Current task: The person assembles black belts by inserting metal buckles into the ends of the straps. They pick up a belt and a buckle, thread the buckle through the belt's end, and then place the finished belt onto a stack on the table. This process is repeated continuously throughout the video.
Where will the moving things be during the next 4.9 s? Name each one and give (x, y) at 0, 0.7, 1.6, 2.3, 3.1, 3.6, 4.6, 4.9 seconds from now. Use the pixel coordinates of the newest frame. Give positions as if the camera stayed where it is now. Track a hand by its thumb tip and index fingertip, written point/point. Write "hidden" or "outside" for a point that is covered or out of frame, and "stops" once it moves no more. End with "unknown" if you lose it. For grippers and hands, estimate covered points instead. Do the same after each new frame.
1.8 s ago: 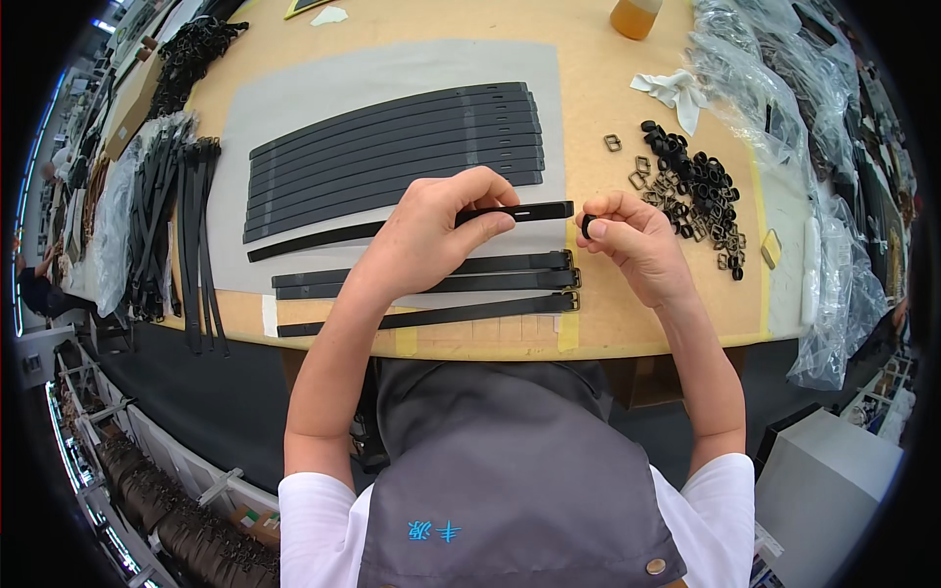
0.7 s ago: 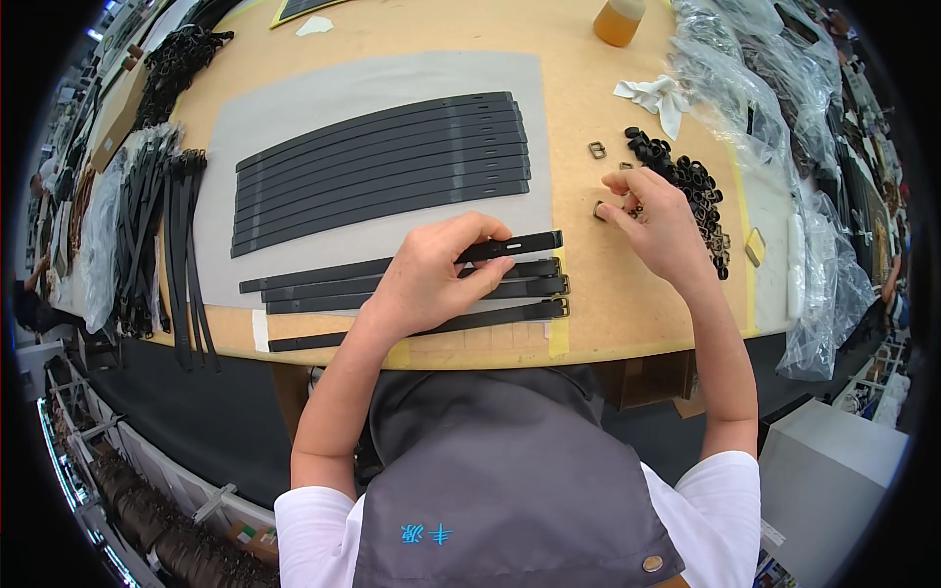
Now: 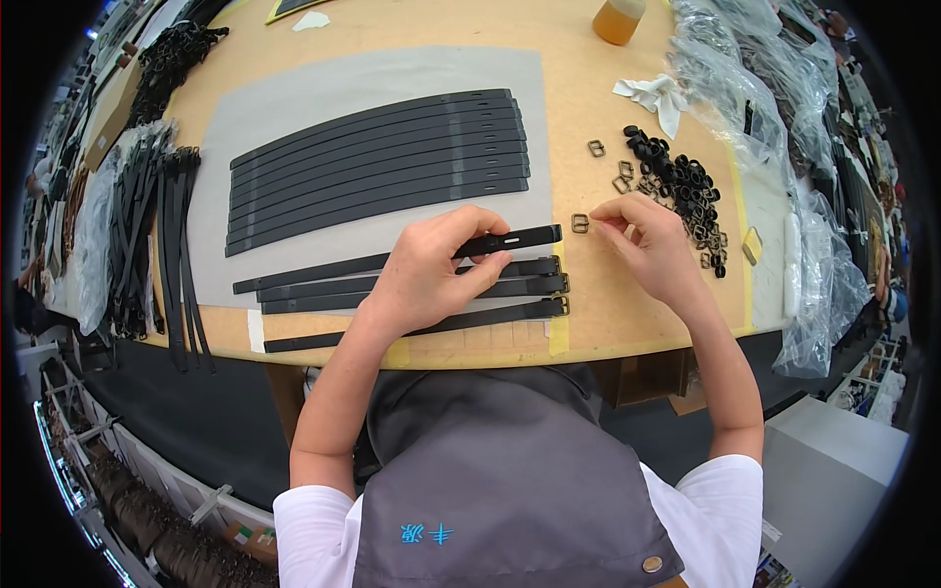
black belt strap: (378, 263) (372, 270) (374, 289) (371, 282) (376, 292) (373, 295) stops
black keeper loop: (493, 243) (492, 257) (502, 289) (495, 273) (512, 286) (523, 293) hidden hidden
metal buckle: (579, 223) (568, 260) (525, 285) (533, 270) hidden hidden hidden hidden
left hand: (502, 256)/(498, 234) (509, 272)/(501, 252) (521, 302)/(515, 279) (513, 288)/(504, 265) (518, 309)/(517, 284) (510, 302)/(506, 282) (516, 306)/(513, 286) (517, 308)/(513, 292)
right hand: (604, 231)/(603, 221) (576, 258)/(578, 257) (529, 293)/(537, 275) (590, 253)/(566, 243) (527, 297)/(533, 298) stops

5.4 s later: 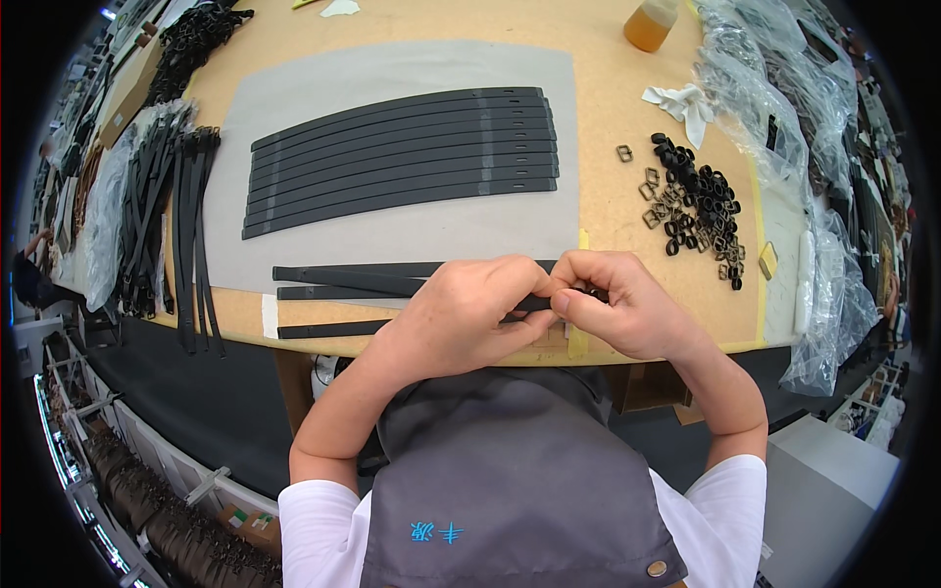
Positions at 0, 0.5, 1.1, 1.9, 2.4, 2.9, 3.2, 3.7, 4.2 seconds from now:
black belt strap: (401, 285) (411, 264) (404, 256) (386, 273) stops
black belt strap: (396, 196) (396, 196) (396, 196) (396, 196) (397, 214) (389, 213) (389, 230) (409, 246) (405, 249)
metal buckle: (591, 291) (585, 267) (578, 242) stops
black keeper loop: hidden hidden hidden hidden (594, 220) (580, 211) (579, 214) (529, 236) (525, 240)
left hand: (543, 314)/(540, 298) (527, 291)/(542, 258) (489, 255)/(497, 242) (488, 203)/(488, 181) (488, 221)/(483, 202) (498, 217)/(497, 206) (503, 225)/(511, 205) (533, 254)/(539, 224) (534, 255)/(534, 233)
right hand: (553, 302)/(559, 308) (544, 275)/(570, 279) (650, 129)/(650, 123) (604, 229)/(602, 228) (594, 228)/(594, 214) (582, 216)/(584, 195) (580, 224)/(582, 199) (666, 201)/(663, 203) (643, 240)/(649, 239)

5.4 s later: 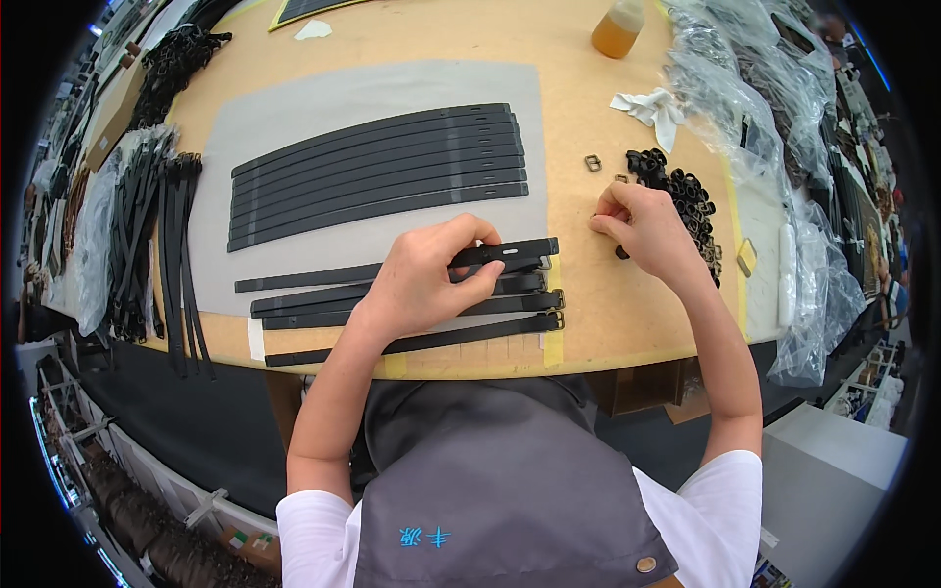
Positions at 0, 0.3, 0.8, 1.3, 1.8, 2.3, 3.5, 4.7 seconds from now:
black belt strap: (373, 270) (373, 271) (372, 275) (370, 278) (369, 284) (378, 289) (375, 282) (369, 299)
black keeper loop: (488, 254) (490, 254) (491, 258) (488, 266) (487, 278) (503, 292) (511, 276) (519, 293)
metal buckle: (598, 223) (594, 223) (589, 239) (567, 266) (554, 292) (533, 305) (537, 276) hidden
left hand: (493, 267)/(489, 249) (494, 267)/(489, 250) (495, 272)/(491, 252) (498, 278)/(495, 260) (498, 293)/(492, 275) (510, 309)/(510, 289) (511, 293)/(505, 267) (503, 307)/(499, 279)
right hand: (602, 221)/(608, 214) (603, 226)/(604, 220) (585, 222)/(589, 226) (581, 254)/(572, 259) (563, 279)/(559, 284) (537, 296)/(536, 293) (565, 243)/(554, 247) (526, 288)/(531, 292)

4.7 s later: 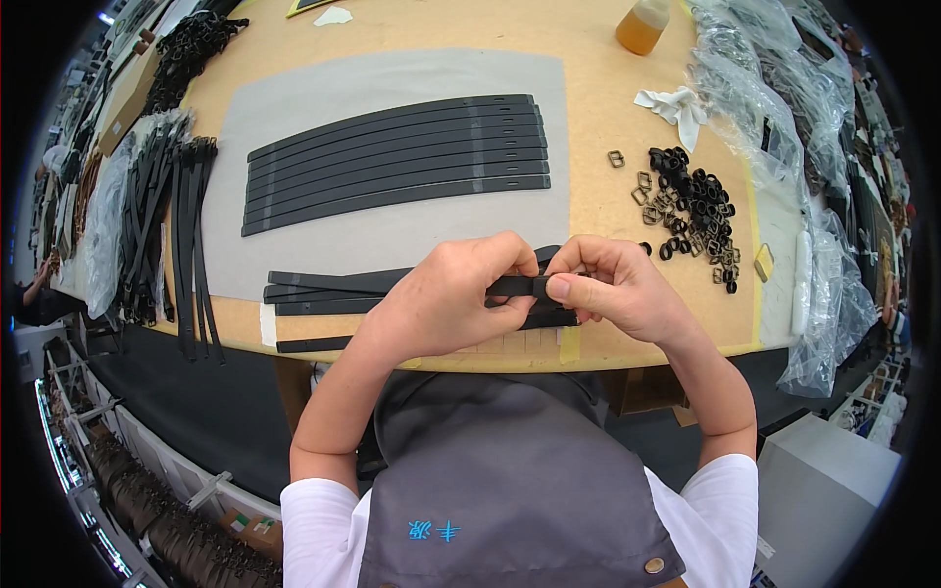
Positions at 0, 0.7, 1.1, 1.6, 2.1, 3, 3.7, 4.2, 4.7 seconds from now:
black belt strap: (387, 288) (391, 286) (391, 292) (391, 292) (402, 265) (405, 258) (389, 264) stops
black belt strap: (391, 197) (391, 197) (391, 197) (391, 197) (391, 197) (391, 197) (384, 215) (386, 235) (397, 240)
black keeper loop: (540, 287) hidden hidden hidden hidden (542, 238) (540, 240) hidden hidden
metal buckle: hidden hidden hidden (587, 290) (576, 269) (559, 237) stops
black keeper loop: (645, 248) (645, 248) (645, 248) (645, 248) (645, 248) (640, 254) (614, 247) (592, 234) (538, 226)
left hand: (523, 301)/(520, 273) (524, 300)/(521, 274) (532, 300)/(530, 279) (529, 305)/(534, 289) (522, 308)/(533, 288) (489, 245)/(492, 233) (484, 216)/(479, 207) (516, 250)/(520, 222) (527, 246)/(520, 223)
right hand: (547, 282)/(552, 287) (548, 285)/(555, 288) (548, 289)/(557, 292) (541, 295)/(549, 304) (536, 292)/(550, 299) (631, 258)/(638, 250) (613, 254)/(610, 241) (601, 234)/(589, 217) (632, 148)/(637, 150)

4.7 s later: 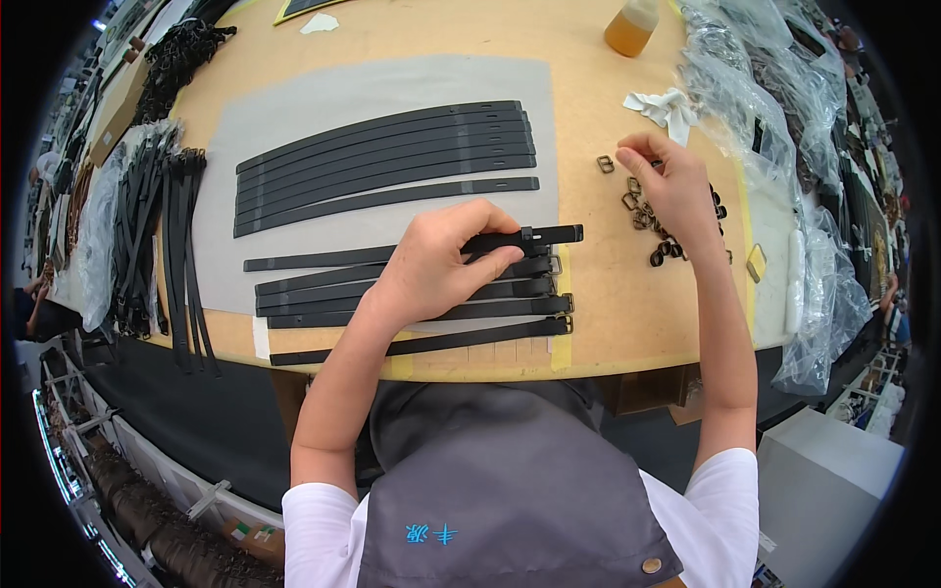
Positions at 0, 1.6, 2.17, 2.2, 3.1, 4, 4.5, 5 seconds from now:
black belt strap: (385, 254) (377, 263) (379, 283) (379, 283) (380, 284) (384, 293) (374, 292) (375, 291)
black keeper loop: (526, 237) (505, 251) (513, 286) (512, 286) (520, 285) stops
metal buckle: (604, 163) (586, 254) (536, 288) (535, 288) (554, 272) hidden hidden hidden
left hand: (516, 256)/(508, 234) (516, 268)/(521, 242) (519, 303)/(522, 279) (519, 303)/(522, 279) (521, 301)/(520, 273) (520, 309)/(532, 288) (509, 299)/(509, 276) (512, 296)/(512, 276)
right hand: (622, 153)/(627, 155) (599, 253)/(600, 250) (543, 296)/(548, 286) (543, 295)/(548, 284) (541, 276)/(548, 264) (526, 302)/(525, 296) (532, 288)/(535, 293) (532, 286)/(537, 293)

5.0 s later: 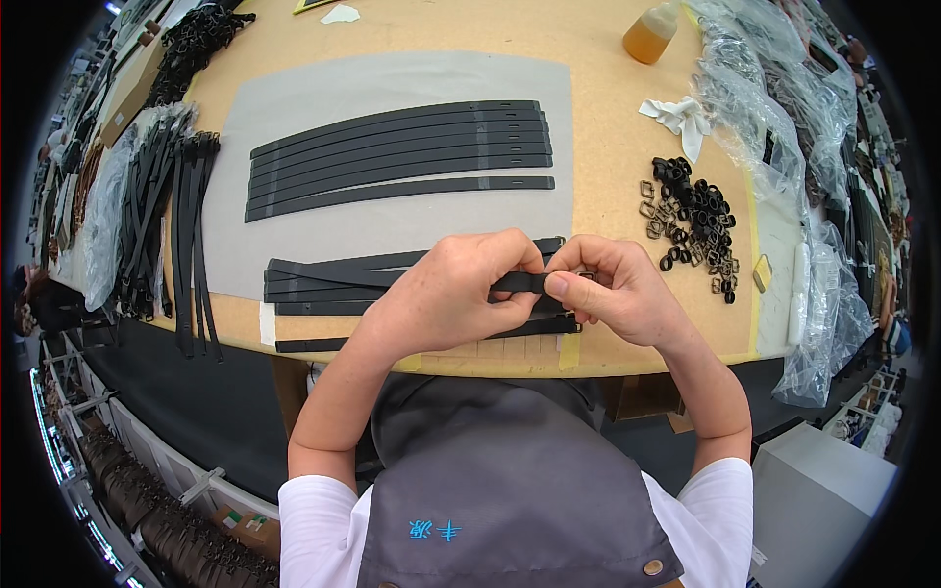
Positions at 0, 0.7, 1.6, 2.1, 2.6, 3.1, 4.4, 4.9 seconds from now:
black belt strap: (390, 279) (392, 284) (397, 257) (397, 221) (396, 240) (361, 246) stops
black belt strap: (397, 188) (397, 188) (397, 188) (397, 188) (397, 188) (389, 204) (404, 240) (398, 234)
black keeper loop: (537, 284) hidden hidden (554, 219) (543, 227) (542, 226) hidden hidden
metal buckle: hidden (592, 279) (579, 238) (572, 217) (558, 227) (556, 225) hidden hidden
black keeper loop: hidden hidden hidden hidden hidden (616, 237) (545, 243) (544, 228)
left hand: (525, 291)/(526, 271) (536, 299)/(538, 278) (519, 310)/(518, 289) (486, 235)/(491, 219) (471, 235)/(480, 226) (480, 206)/(476, 195) (530, 260)/(545, 224) (525, 247)/(530, 217)
right hand: (547, 282)/(550, 289) (548, 284)/(553, 291) (533, 291)/(553, 310) (616, 184)/(622, 185) (667, 194)/(674, 197) (626, 241)/(635, 239) (563, 231)/(562, 219) (652, 189)/(656, 190)

